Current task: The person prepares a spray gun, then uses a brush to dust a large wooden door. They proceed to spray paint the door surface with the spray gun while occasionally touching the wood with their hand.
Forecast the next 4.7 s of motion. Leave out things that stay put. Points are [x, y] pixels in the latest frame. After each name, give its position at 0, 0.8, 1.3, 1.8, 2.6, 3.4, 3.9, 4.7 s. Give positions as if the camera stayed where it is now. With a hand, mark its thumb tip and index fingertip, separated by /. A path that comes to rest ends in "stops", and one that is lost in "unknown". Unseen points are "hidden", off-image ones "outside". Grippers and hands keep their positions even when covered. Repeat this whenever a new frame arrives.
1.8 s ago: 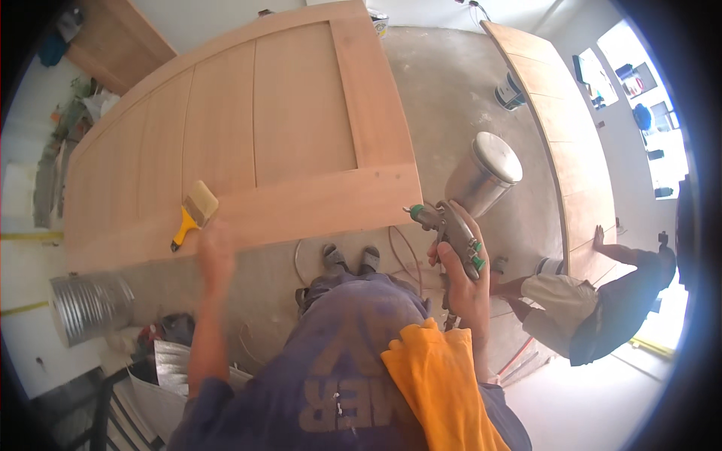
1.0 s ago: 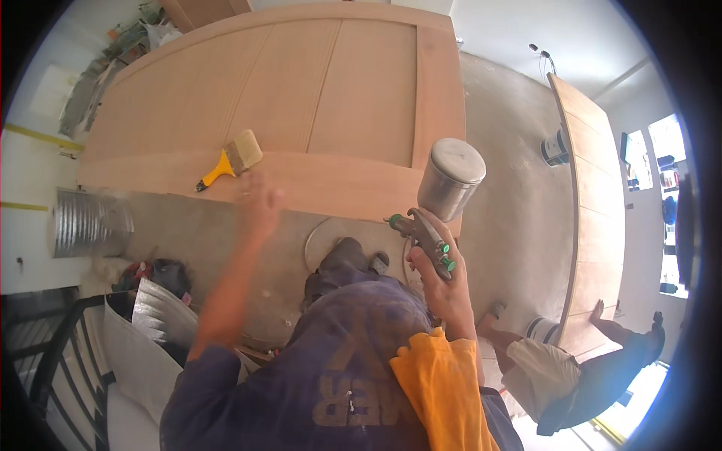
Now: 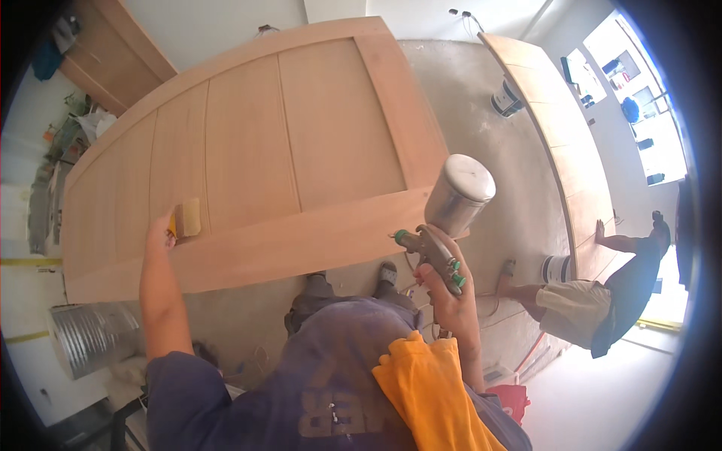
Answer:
yellow-handled paintbrush: [179, 221] [232, 203] [267, 195] [291, 143] [287, 62] [202, 83] [212, 82] [144, 83]
metal spray gun with paint cup: [442, 231] [438, 230] [385, 207] [322, 157] [321, 107] [341, 107] [277, 94] [269, 57]
red air hose: hidden hidden [492, 274] [430, 258] [271, 216] [296, 200] [248, 186] [224, 145]
left hand: [174, 205]/[174, 220] [243, 210]/[243, 202] [271, 202]/[278, 185] [291, 136]/[301, 125] [288, 48]/[285, 48] [208, 80]/[214, 73] [212, 84]/[220, 76] [153, 86]/[149, 83]
right hand: [425, 270]/[429, 232] [417, 264]/[424, 231] [374, 249]/[376, 208] [302, 187]/[318, 160] [290, 137]/[309, 109] [310, 133]/[329, 107] [256, 120]/[268, 92] [246, 82]/[269, 64]

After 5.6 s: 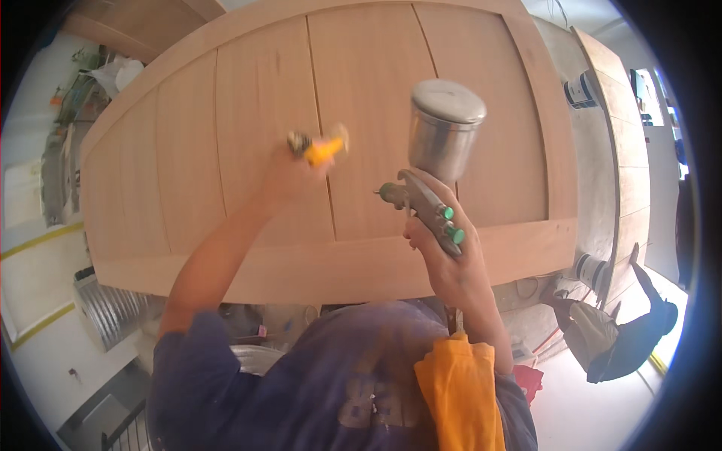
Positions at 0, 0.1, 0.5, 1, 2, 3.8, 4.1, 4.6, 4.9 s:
yellow-handled paintbrush: [324, 148] [317, 208] [288, 206] [360, 91] [340, 17] [389, 38] [343, 14] [325, 9] [325, 5]
metal spray gun with paint cup: [430, 180] [411, 191] [400, 226] [476, 221] [520, 245] [543, 129] [511, 85] [539, 364] [492, 390]
red air hose: hidden hidden hidden [467, 353] hidden [513, 277] [497, 250] [478, 389] [423, 407]
left hand: [324, 158]/[321, 140] [323, 203]/[325, 181] [307, 226]/[314, 203] [368, 112]/[375, 90] [359, 36]/[357, 21] [386, 41]/[392, 29] [349, 26]/[345, 15] [327, 17]/[331, 6] [327, 13]/outside
right hand: [414, 223]/[415, 180] [402, 235]/[400, 193] [394, 268]/[389, 226] [456, 258]/[464, 215] [497, 287]/[509, 242] [523, 158]/[529, 124] [490, 110]/[495, 78] [516, 361]/[534, 351] [481, 384]/[493, 381]

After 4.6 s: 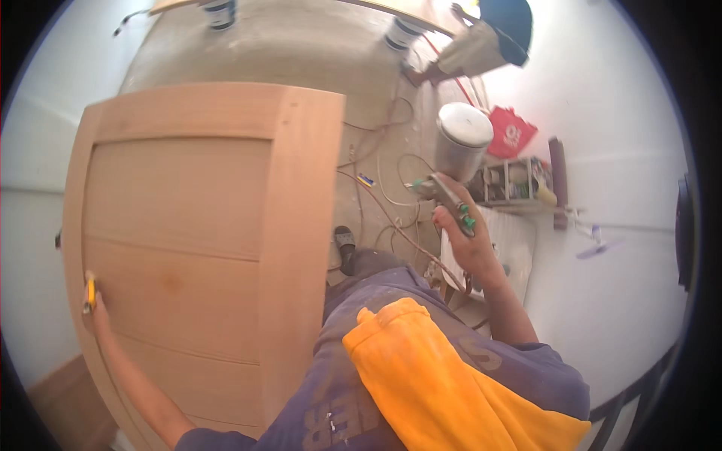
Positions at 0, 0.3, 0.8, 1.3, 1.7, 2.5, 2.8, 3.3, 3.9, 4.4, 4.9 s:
yellow-handled paintbrush: [90, 293] [87, 293] [156, 254] [141, 284] [139, 284] [146, 264] [204, 273] [153, 255] [145, 252] [147, 269] [225, 288]
metal spray gun with paint cup: [453, 180] [482, 217] [440, 209] [400, 232] [403, 230] [390, 249] [346, 254] [232, 243] [168, 236] [209, 252] [232, 274]
red air hose: [451, 276] [469, 306] hidden hidden hidden hidden hidden [334, 333] [275, 337] [330, 322] [347, 321]
left hand: [97, 294]/[88, 286] [93, 295]/[82, 290] [159, 261]/[148, 248] [148, 278]/[137, 268] [145, 278]/[135, 268] [165, 265]/[156, 255] [217, 279]/[209, 263] [163, 262]/[155, 250] [157, 262]/[152, 249] [171, 260]/[167, 256] [234, 294]/[222, 270]
right hand: [436, 216]/[434, 185] [469, 232]/[472, 213] [439, 240]/[430, 214] [419, 266]/[393, 237] [417, 264]/[393, 234] [410, 287]/[381, 259] [373, 296]/[336, 263] [262, 294]/[225, 258] [200, 284]/[170, 249] [237, 289]/[208, 262] [266, 302]/[235, 282]

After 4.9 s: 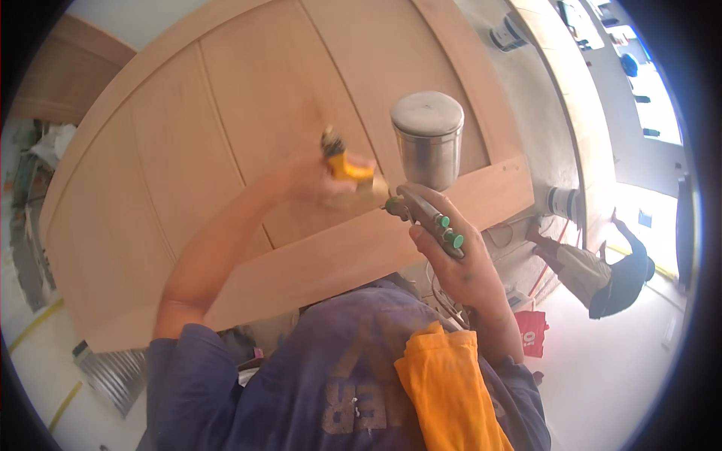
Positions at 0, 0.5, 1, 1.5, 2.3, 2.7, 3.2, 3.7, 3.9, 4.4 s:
yellow-handled paintbrush: [349, 171] [225, 19] [209, 65] [247, 34] [212, 124] [246, 165] [256, 240] [165, 74] [216, 213] [156, 224]
metal spray gun with paint cup: [425, 188] [343, 76] [294, 81] [320, 5] [282, 133] [301, 174] [317, 208] [254, 131] [237, 170] [238, 233]
red air hose: [449, 312] [389, 263] [355, 253] [343, 208] [367, 264] [368, 292] [339, 293] [311, 294] [341, 320] [319, 356]
left hand: [351, 184]/[363, 161] [225, 32]/[228, 19] [223, 81]/[225, 66] [245, 50]/[253, 36] [237, 161]/[241, 145] [254, 195]/[262, 177] [249, 235]/[261, 213] [178, 85]/[175, 71] [210, 219]/[216, 200] [162, 240]/[158, 220]
right hand: [417, 233]/[413, 192] [327, 126]/[328, 90] [288, 122]/[289, 87] [294, 38]/[299, 22] [291, 182]/[275, 147] [310, 222]/[292, 184] [326, 250]/[309, 211] [252, 183]/[249, 140] [241, 212]/[233, 178] [240, 274]/[233, 243]

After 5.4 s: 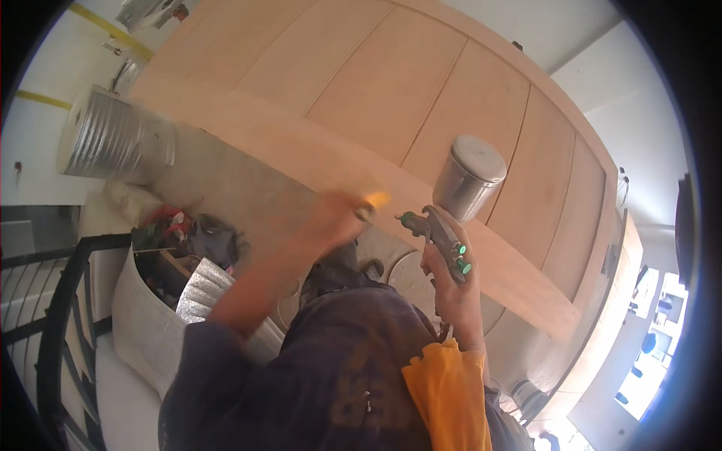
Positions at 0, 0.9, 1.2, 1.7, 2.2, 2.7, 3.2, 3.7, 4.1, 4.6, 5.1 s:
yellow-handled paintbrush: [372, 202] [254, 86] [377, 135] [418, 109] [290, 98] [232, 142] [271, 209] [202, 160] [404, 280] [488, 252] [308, 101]
metal spray gun with paint cup: [450, 215] [457, 183] [455, 178] [444, 168] [417, 135] [356, 98] [324, 116] [409, 190] [465, 278] [494, 328] [494, 299]
red air hose: hidden hidden hidden [443, 284] [432, 258] [395, 231] [388, 250] [416, 327] [437, 377] stops
left hand: [350, 202]/[348, 194] [268, 101]/[272, 93] [362, 142]/[375, 136] [410, 126]/[418, 117] [296, 110]/[294, 101] [240, 153]/[249, 142] [288, 215]/[291, 204] [231, 160]/[226, 154] [404, 274]/[413, 252] [484, 254]/[478, 246] [327, 100]/[317, 96]
right hand: [429, 250]/[434, 215] [442, 217]/[445, 185] [438, 208]/[442, 180] [428, 188]/[434, 167] [400, 154]/[402, 140] [343, 123]/[340, 105] [319, 138]/[317, 124] [392, 222]/[394, 191] [444, 304]/[454, 274] [467, 340]/[486, 321] [469, 315]/[485, 288]

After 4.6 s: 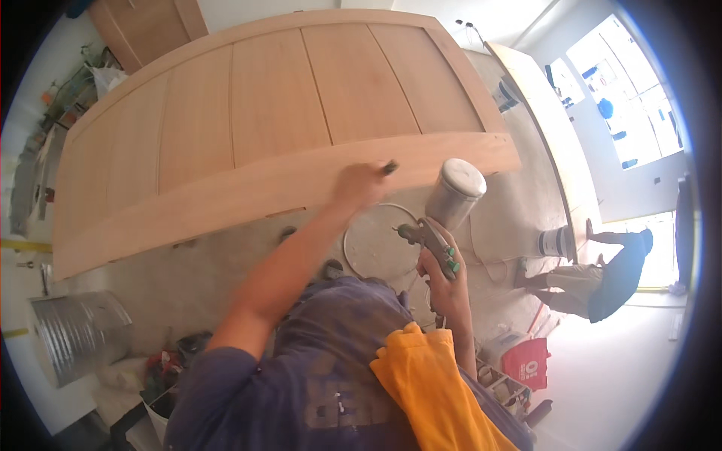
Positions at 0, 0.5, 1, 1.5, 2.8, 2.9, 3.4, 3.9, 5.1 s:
yellow-handled paintbrush: [385, 171] [162, 184] [190, 161] [107, 216] [141, 219] stops
metal spray gun with paint cup: [441, 223] [406, 199] [245, 146] [179, 174] [268, 131] [260, 105] [258, 71] [274, 19] [348, 19]
red air hose: [429, 308] [431, 309] [325, 264] [216, 275] [297, 264] [288, 238] [289, 178] [264, 122] [335, 124]
left hand: [386, 177]/[377, 176] [176, 171]/[169, 175] [204, 163]/[201, 155] [113, 213]/[114, 205] [147, 214]/[147, 221] [146, 216]/[138, 217] [324, 222]/[324, 257] [278, 162]/[288, 182] [306, 203]/[321, 210]
right hand: [426, 254]/[430, 224] [397, 232]/[391, 198] [245, 173]/[242, 155] [169, 194]/[174, 180] [255, 152]/[262, 140] [245, 129]/[252, 118] [248, 85]/[251, 84] [259, 30]/[266, 25] [338, 25]/[339, 25]

